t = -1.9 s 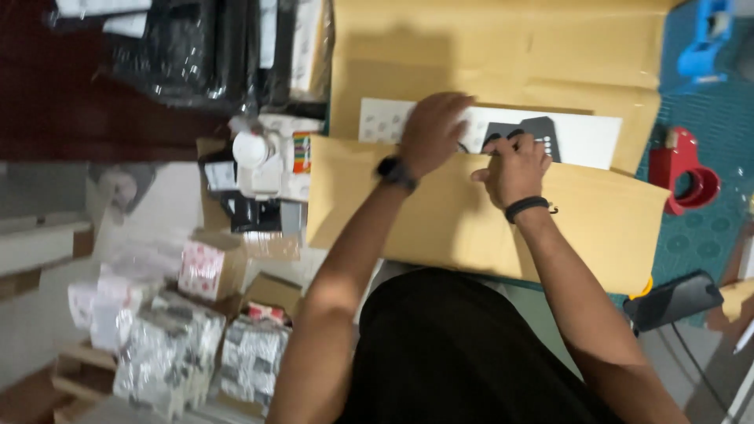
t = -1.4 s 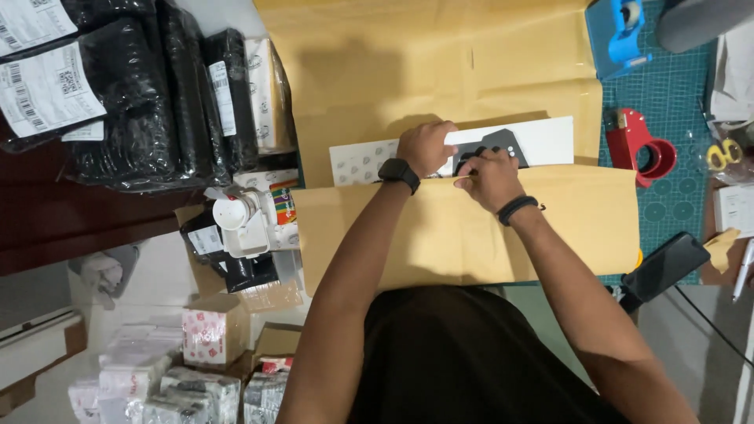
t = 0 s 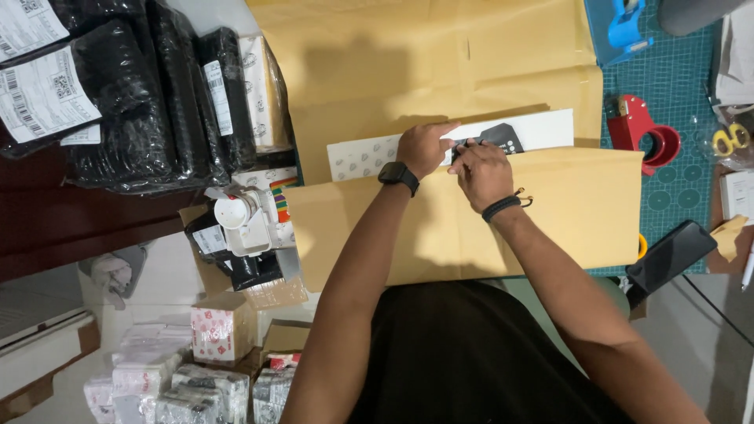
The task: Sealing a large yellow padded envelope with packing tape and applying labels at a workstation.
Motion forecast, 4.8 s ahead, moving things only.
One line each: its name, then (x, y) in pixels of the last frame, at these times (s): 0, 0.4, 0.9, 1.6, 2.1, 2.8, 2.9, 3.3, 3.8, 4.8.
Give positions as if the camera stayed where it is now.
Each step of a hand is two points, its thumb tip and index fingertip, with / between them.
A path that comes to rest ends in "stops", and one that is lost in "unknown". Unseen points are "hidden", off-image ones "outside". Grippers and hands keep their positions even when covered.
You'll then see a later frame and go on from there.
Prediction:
large yellow envelope paper: (454, 147) (450, 148) (455, 142) (448, 142) (450, 139) (439, 156) (445, 157) (466, 196) stops
blue desktop tape dispenser: (619, 28) (619, 28) (619, 28) outside (630, 2) (647, 31) stops
left hand: (451, 140)/(459, 124) (451, 133)/(454, 103) (446, 215)/(460, 196) (449, 216)/(462, 195) (446, 213)/(461, 195) (444, 212)/(456, 196) (445, 213)/(457, 197) (452, 220)/(458, 209) (453, 247)/(451, 229) (443, 236)/(439, 213)
right hand: (444, 164)/(456, 168) (445, 172)/(460, 163) (451, 171)/(460, 162) (592, 33)/outside (627, 19)/outside (454, 19)/(457, 3) (470, 21)/(483, 15) (494, 227)/(487, 226) (481, 245)/(472, 237) (478, 242)/(469, 235)

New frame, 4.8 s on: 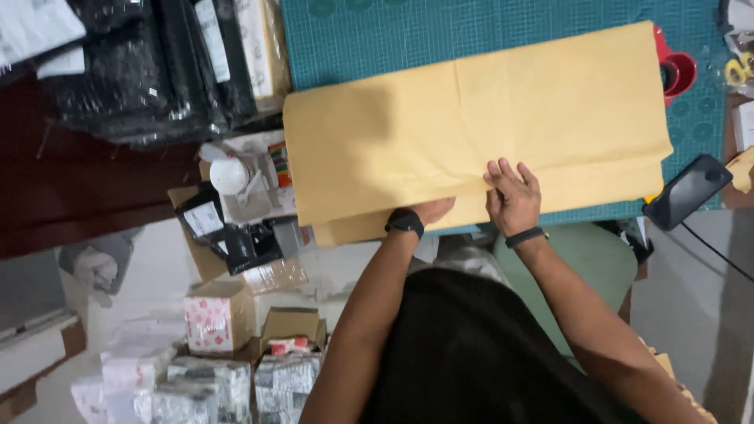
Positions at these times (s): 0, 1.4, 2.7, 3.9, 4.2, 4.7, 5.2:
large yellow envelope paper: (477, 132) (484, 136) (480, 138) (463, 147) (466, 145) (471, 138) (474, 144)
red packing tape dispenser: (675, 68) (675, 68) outside (490, 77) (489, 86) (510, 215) (516, 281)
left hand: (458, 175)/(452, 152) (469, 215)/(471, 202) (461, 206)/(472, 193) (452, 205)/(461, 197) (453, 205)/(460, 193) (458, 211)/(463, 198) (459, 209)/(469, 194)
right hand: (492, 184)/(483, 177) (486, 192)/(480, 178) outside (468, 67)/(483, 62) (477, 94)/(487, 69) (502, 235)/(515, 210) (501, 263)/(509, 256)

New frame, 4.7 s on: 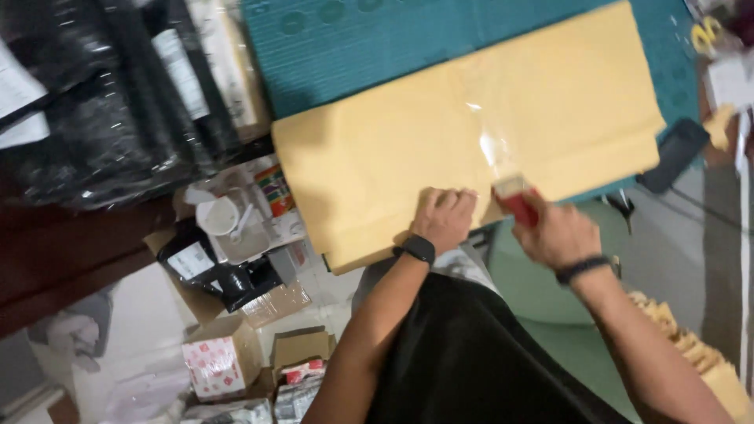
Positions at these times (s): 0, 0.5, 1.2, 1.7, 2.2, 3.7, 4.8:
large yellow envelope paper: (469, 135) (473, 141) (491, 132) (484, 126) (521, 103) (468, 138) (475, 126)
red packing tape dispenser: (521, 206) (533, 267) (590, 248) (725, 104) (683, 42) (680, 50) (680, 50)
left hand: (469, 210)/(471, 197) (468, 208)/(476, 192) (532, 222)/(536, 181) (475, 46)/(453, 74) (521, 88)/(519, 53) (586, 150)/(558, 145) (619, 165)/(582, 134)
right hand: (520, 228)/(526, 200) (517, 254)/(521, 244) (598, 247)/(602, 234) (731, 130)/(748, 97) (677, 54)/(669, 45) (567, 118)/(566, 113) (553, 154)/(559, 149)

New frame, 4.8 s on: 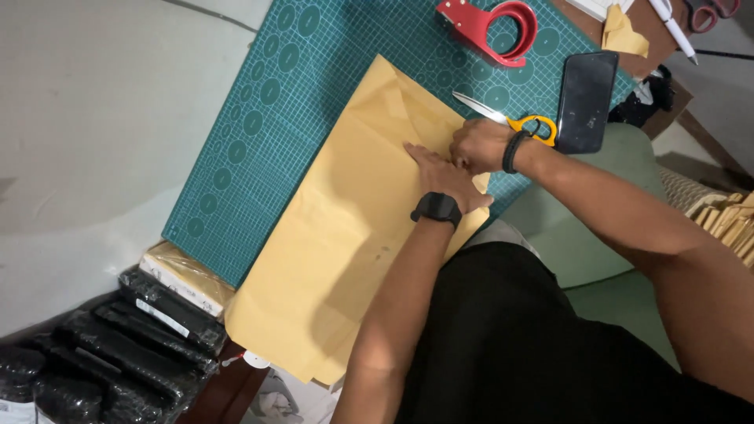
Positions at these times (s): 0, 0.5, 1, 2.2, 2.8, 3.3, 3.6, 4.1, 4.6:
large yellow envelope paper: (356, 224) (353, 226) (353, 223) (346, 238) (344, 242) (341, 241) (340, 240) (345, 236) (352, 237)
left hand: (494, 194)/(456, 165) (484, 187)/(456, 150) (474, 188)/(458, 157) (476, 185)/(454, 180) (471, 168)/(442, 175) (452, 181)/(452, 175) (456, 187)/(453, 171) (465, 186)/(456, 162) (470, 182)/(451, 153)
right hand: (461, 171)/(463, 164) (480, 194)/(472, 187) (467, 185)/(461, 167) (400, 135)/(372, 121) (384, 102)/(385, 134) (368, 107)/(355, 99) (387, 126)/(371, 108) (474, 132)/(472, 116) (471, 155)/(474, 135)

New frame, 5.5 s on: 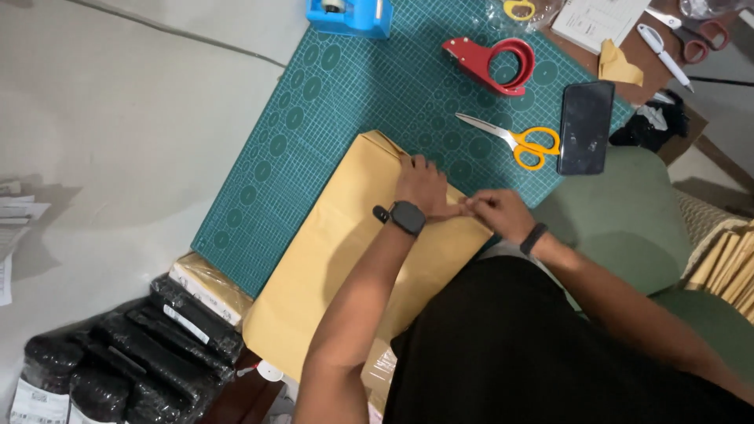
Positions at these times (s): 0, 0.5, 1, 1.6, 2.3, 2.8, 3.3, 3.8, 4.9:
large yellow envelope paper: (363, 253) (363, 251) (365, 251) (355, 253) (354, 259) (356, 257) (363, 241) (365, 239) (348, 261)
red packing tape dispenser: (492, 64) (492, 64) (490, 62) (386, 100) (369, 100) (392, 122) (418, 132) (498, 149) (402, 88)
left hand: (468, 211)/(436, 180) (441, 186)/(426, 183) (434, 180)/(426, 181) (430, 172)/(424, 176) (432, 179)/(425, 177) (428, 180)/(424, 188) (418, 173)/(415, 176) (421, 177)/(419, 176) (424, 180)/(421, 182)
right hand: (469, 204)/(462, 208) (461, 206)/(459, 207) (490, 97)/(492, 67) (385, 99)/(368, 98) (366, 109)/(361, 119) (395, 120)/(378, 112) (417, 127)/(399, 121) (501, 147)/(483, 128) (408, 80)/(384, 69)

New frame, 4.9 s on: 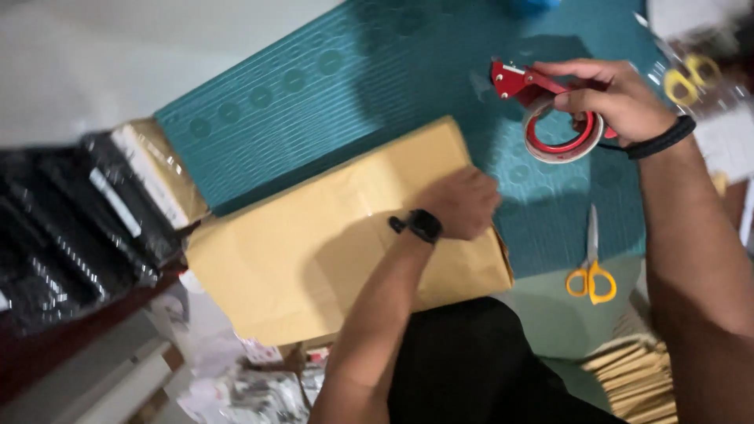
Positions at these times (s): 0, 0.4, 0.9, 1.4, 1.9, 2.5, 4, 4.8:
large yellow envelope paper: (353, 236) (342, 240) (337, 242) (337, 242) (337, 242) (336, 241) (342, 232) (359, 233)
red packing tape dispenser: (549, 112) (489, 104) (494, 123) (494, 118) (494, 119) (489, 119) (479, 123) (503, 135)
left hand: (491, 210)/(486, 209) (492, 202)/(488, 205) (435, 143)/(435, 128) (453, 108)/(434, 83) (416, 92)/(418, 96) (417, 127)/(416, 122) (557, 221)/(565, 220) (510, 237)/(488, 224)
right hand: (556, 104)/(536, 71) (500, 100)/(484, 69) (512, 114)/(503, 74) (513, 120)/(502, 78) (511, 120)/(500, 80) (501, 118)/(487, 80) (482, 116)/(472, 85) (502, 126)/(485, 103)

